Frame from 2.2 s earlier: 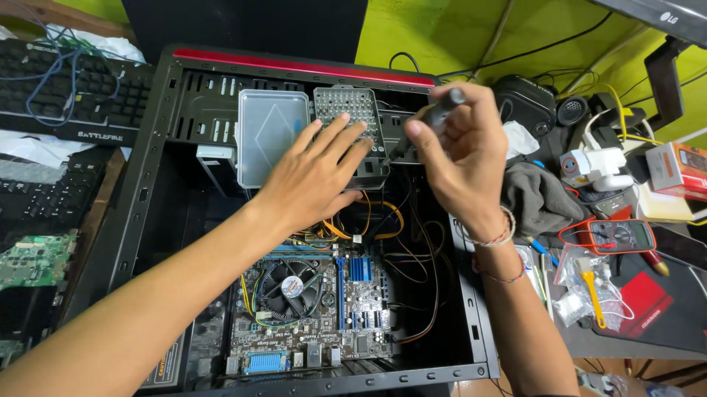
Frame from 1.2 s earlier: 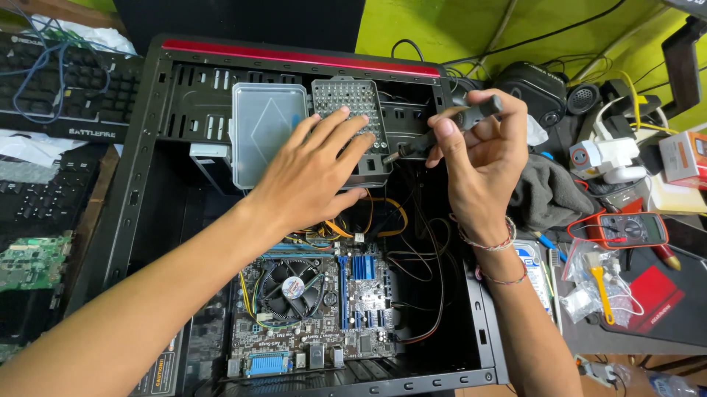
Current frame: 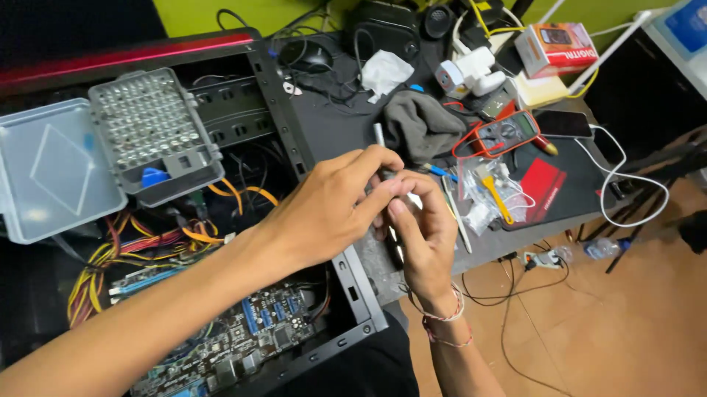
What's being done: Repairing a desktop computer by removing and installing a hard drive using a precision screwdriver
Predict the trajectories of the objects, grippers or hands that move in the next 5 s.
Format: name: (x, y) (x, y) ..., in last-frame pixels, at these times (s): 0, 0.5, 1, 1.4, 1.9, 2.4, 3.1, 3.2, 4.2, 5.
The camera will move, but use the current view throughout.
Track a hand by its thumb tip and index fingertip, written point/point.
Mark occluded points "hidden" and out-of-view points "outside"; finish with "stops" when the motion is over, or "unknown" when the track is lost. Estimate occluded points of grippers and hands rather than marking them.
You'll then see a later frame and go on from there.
grey precision screwdriver: (389, 182) (425, 222) (423, 206) (409, 202) (381, 200) (384, 198) hidden hidden (421, 58) hidden
grey cloth: (421, 125) (421, 125) (421, 125) (421, 125) (421, 125) (421, 125) (432, 116) (440, 107) (431, 78) (406, 104)
left hand: (398, 185)/(396, 177) (438, 192)/(435, 191) (467, 190)/(453, 190) (441, 178)/(431, 184) (427, 180)/(420, 183) (419, 178)/(413, 178) (398, 148)/(404, 122) (420, 142)/(441, 103) (414, 90)/(432, 42) (423, 146)/(421, 143)
right hand: (394, 203)/(396, 195) (464, 212)/(455, 205) (474, 211)/(467, 206) (473, 209)/(468, 205) (470, 213)/(464, 209) (470, 214)/(464, 210) (467, 214)/(462, 211) (469, 214)/(463, 211) (438, 160)/(435, 157) (448, 158)/(444, 156)

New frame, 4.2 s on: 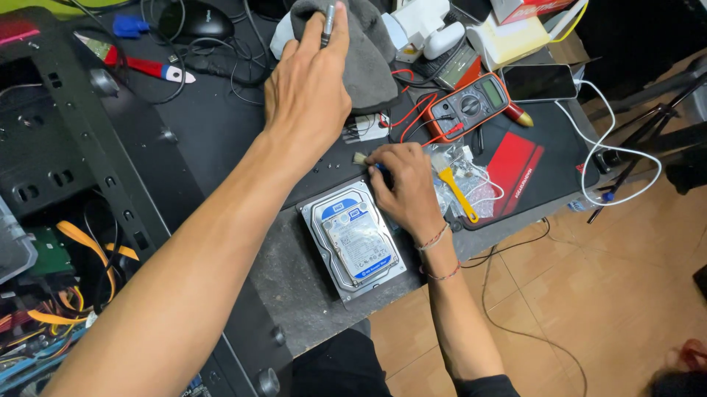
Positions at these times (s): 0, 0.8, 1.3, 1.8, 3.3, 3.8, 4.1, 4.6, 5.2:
grey cloth: (356, 53) (335, 85) stops
small blue brush: (370, 162) (370, 162) (370, 162) (370, 162) (390, 170) (383, 167) (381, 169) (384, 169) (401, 167)
left hand: (325, 80)/(337, 6) (349, 156)/(352, 144) (354, 163)/(349, 156) (346, 164)/(340, 170) (350, 171)/(340, 170) (348, 169)/(329, 165) stops
right hand: (372, 168)/(369, 165) (383, 167)/(378, 164) (433, 168)/(425, 179) (465, 173)/(477, 174) (424, 186)/(422, 181) (407, 175)/(413, 170) (403, 163)/(407, 164) (412, 151)/(419, 154) (414, 168)/(420, 144)

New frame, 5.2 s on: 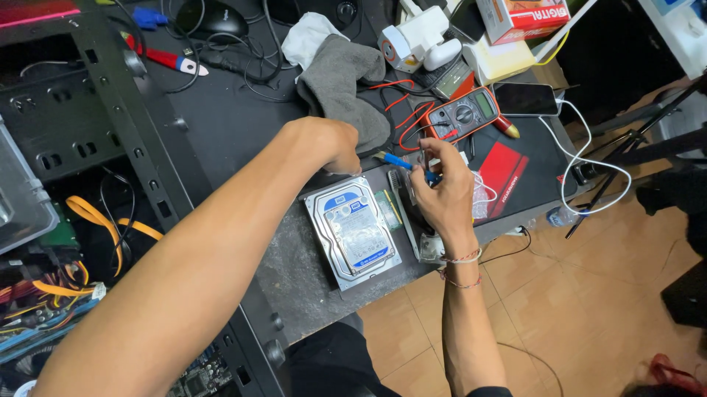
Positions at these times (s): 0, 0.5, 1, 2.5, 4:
small blue brush: (402, 164) (406, 156) (408, 145) (393, 122) (402, 112)
right hand: (414, 165)/(421, 142) (417, 158)/(441, 122) (412, 153)/(426, 164) (396, 152)/(405, 143) (419, 121)/(410, 119)

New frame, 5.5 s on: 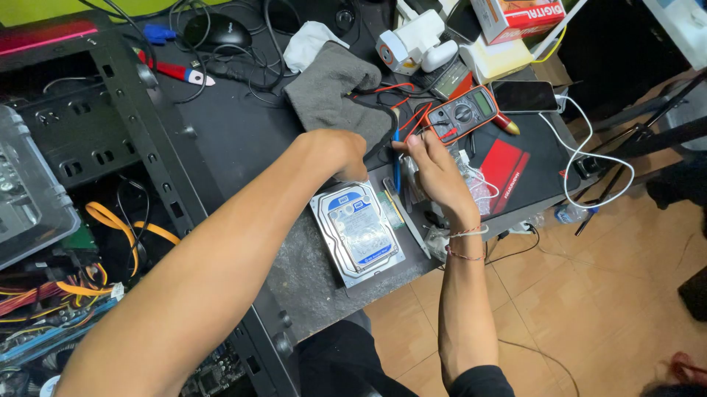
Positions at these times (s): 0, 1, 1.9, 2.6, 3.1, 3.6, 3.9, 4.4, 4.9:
dark metal tweezers: hidden (466, 210) outside outside outside outside outside outside outside
left hand: (362, 176)/(351, 161) (411, 230)/(415, 208) outside outside outside outside outside outside outside
right hand: (413, 138)/(408, 151) (450, 214)/(454, 203) outside outside outside outside outside outside outside

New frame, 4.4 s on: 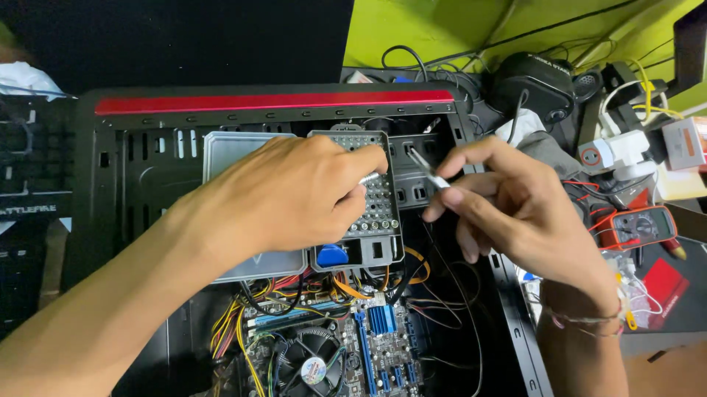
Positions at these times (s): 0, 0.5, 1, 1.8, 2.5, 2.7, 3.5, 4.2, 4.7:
grey precision screwdriver: (365, 180) hidden hidden (374, 200) (373, 200) (373, 200) (374, 202) (383, 190) (393, 198)
dark metal tweezers: (433, 176) (500, 190) (460, 220) (460, 217) (459, 218) (464, 211) (426, 184) (442, 172) (451, 167)
left hand: (348, 186)/(347, 186) (357, 202)/(357, 204) (355, 202)/(354, 205) (361, 204)/(362, 202) (358, 204)/(363, 203) (358, 204)/(367, 200) (358, 204)/(360, 207) (385, 238)/(378, 196) (396, 244)/(397, 205)
right hand: (444, 193)/(443, 182) (479, 212)/(459, 197) (435, 239)/(417, 233) (432, 234)/(420, 232) (428, 234)/(423, 235) (437, 234)/(426, 226) (411, 215)/(411, 224) (431, 189)/(424, 194) (443, 177)/(428, 176)

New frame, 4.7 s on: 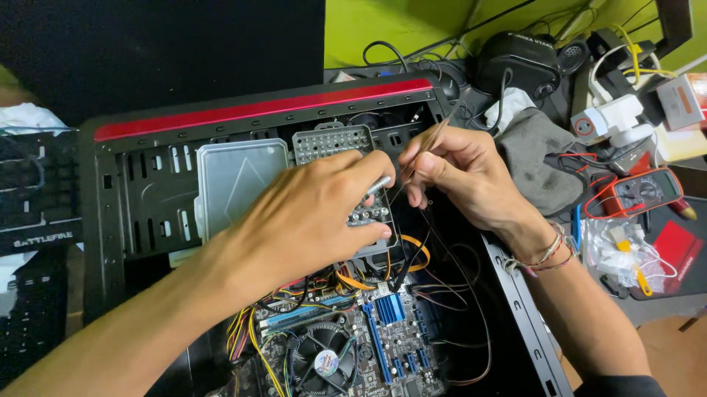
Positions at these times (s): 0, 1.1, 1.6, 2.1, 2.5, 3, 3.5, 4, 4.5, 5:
grey precision screwdriver: (373, 189) (480, 238) (592, 280) (644, 280) outside (568, 315) (448, 296) (450, 299) (449, 307) (455, 316)
dark metal tweezers: (423, 152) (518, 209) (673, 315) (666, 316) (663, 330) (658, 353) (651, 384) stops
small screwdriver bit: hidden hidden hidden hidden hidden (535, 271) (383, 273) (376, 282) (382, 301) (382, 300)
left hand: (382, 232)/(378, 194) (489, 246)/(499, 231) (628, 287)/(656, 292) (654, 295)/(640, 290) outside (537, 262)/(548, 234) (375, 266)/(375, 246) (357, 282)/(360, 260) (370, 302)/(386, 288) (380, 303)/(383, 279)
right hand: (418, 163)/(407, 163) (532, 233)/(518, 243) (655, 306)/(642, 295) (649, 316)/(643, 293) (670, 316)/(667, 284) (610, 320)/(580, 301) (474, 301)/(450, 288) (479, 311)/(450, 287) (477, 321)/(448, 293) (483, 318)/(452, 298)

